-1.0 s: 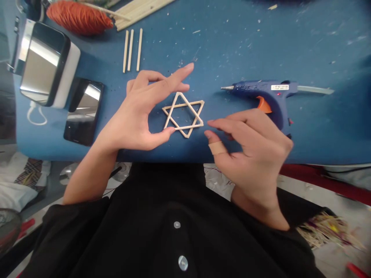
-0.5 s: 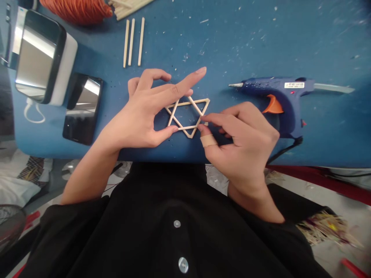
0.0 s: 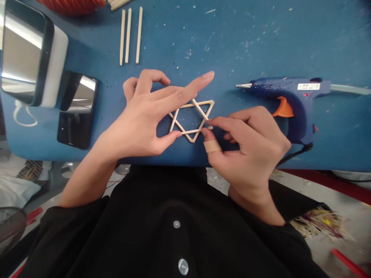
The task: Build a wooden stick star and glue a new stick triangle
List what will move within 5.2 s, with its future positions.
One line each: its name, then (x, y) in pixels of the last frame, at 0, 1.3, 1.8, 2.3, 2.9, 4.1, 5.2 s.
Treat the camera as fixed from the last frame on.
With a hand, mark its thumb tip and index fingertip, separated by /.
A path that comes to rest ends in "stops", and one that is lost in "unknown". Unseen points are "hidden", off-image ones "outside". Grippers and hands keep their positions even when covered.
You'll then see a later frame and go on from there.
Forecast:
six-pointed wooden stick star: (191, 118) (170, 121) (169, 121) (169, 122) (171, 119) (166, 121) (168, 121)
left hand: (179, 129)/(205, 93) (153, 136)/(151, 136) (150, 135)/(150, 140) (177, 146)/(163, 110) (172, 138)/(164, 103) (144, 135)/(148, 123) (153, 146)/(161, 117)
right hand: (210, 126)/(205, 125) (209, 120)/(202, 103) (229, 158)/(224, 166) unknown

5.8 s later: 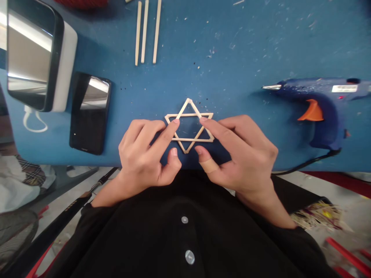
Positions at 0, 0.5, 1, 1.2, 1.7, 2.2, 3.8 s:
left hand: (173, 149)/(180, 124) (174, 148)/(181, 121) (166, 149)/(176, 130) (147, 145)/(153, 140) (158, 147)/(162, 145) (164, 146)/(172, 145) (162, 147)/(169, 148)
right hand: (198, 144)/(199, 123) (196, 144)/(197, 122) (225, 143)/(214, 129) (226, 137)/(212, 142) (177, 117)/(174, 121) (185, 99)/(186, 100) unknown

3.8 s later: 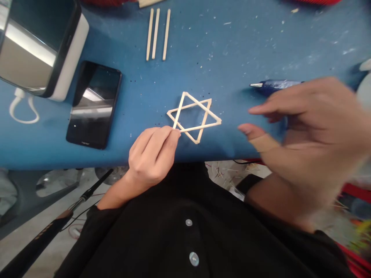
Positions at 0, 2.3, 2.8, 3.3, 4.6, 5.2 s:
six-pointed wooden stick star: (192, 117) (195, 97) (174, 95) (177, 100) (178, 116) (176, 118)
left hand: (173, 135)/(181, 135) (165, 121)/(169, 123) (163, 122)/(173, 116) (167, 127)/(180, 121) (167, 136)/(176, 136) (161, 137)/(168, 138)

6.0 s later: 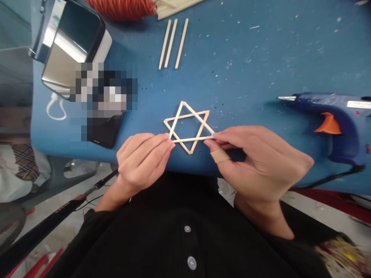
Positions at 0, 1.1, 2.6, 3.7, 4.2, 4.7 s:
six-pointed wooden stick star: (188, 127) (197, 139) (267, 48) stops
left hand: (169, 144)/(175, 145) (203, 159)/(184, 127) (174, 161)/(173, 153) (156, 105)/(171, 105) (199, 31)/(188, 35) (203, 24)/(211, 23)
right hand: (214, 138)/(206, 141) (207, 150)/(210, 118) outside outside unknown

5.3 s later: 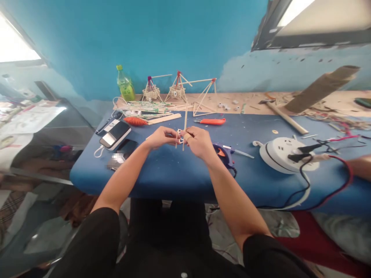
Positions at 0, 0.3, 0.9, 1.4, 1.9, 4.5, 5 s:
long wooden stick: (185, 128) (183, 130) (181, 134) (186, 133) (185, 132) (156, 125) (181, 132)
short wooden stick: (177, 140) (175, 146) (175, 149) (174, 138) (176, 147) hidden hidden
dark blue cutting pliers: (108, 124) (108, 124) (108, 124) (108, 124) (108, 124) (110, 91) (205, 152)
left hand: (183, 144)/(178, 141) (180, 150)/(180, 147) (180, 150)/(178, 149) (177, 138)/(179, 135) (181, 149)/(180, 147) (178, 136)/(177, 133) (187, 158)/(188, 151)
right hand: (181, 134)/(183, 142) (176, 138)/(177, 141) (172, 145)/(178, 139) (187, 130)/(189, 128) (176, 135)/(180, 141) (116, 100)/(109, 66) (210, 169)/(225, 170)

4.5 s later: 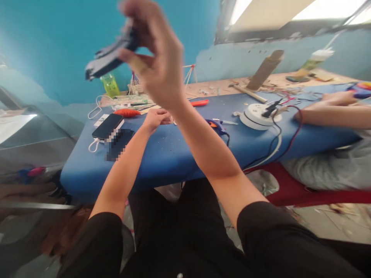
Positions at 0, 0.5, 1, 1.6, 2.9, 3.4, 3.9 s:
long wooden stick: (152, 107) (180, 103) (179, 104) (173, 104) (180, 106) (182, 105) hidden
dark blue cutting pliers: (111, 56) (205, 119) (192, 118) (200, 96) (185, 122) (185, 121) (186, 118)
left hand: (175, 113)/(173, 113) (192, 124)/(188, 123) (192, 120)/(187, 120) (180, 125)/(179, 126) (177, 128)/(179, 130) (177, 127)/(179, 130) (174, 129)/(176, 134)
right hand: (127, 52)/(120, 14) (213, 129)/(224, 129) (196, 139)/(203, 123) (197, 118)/(194, 109) (191, 132)/(193, 123) (198, 135)/(197, 130) (183, 112)/(196, 112)

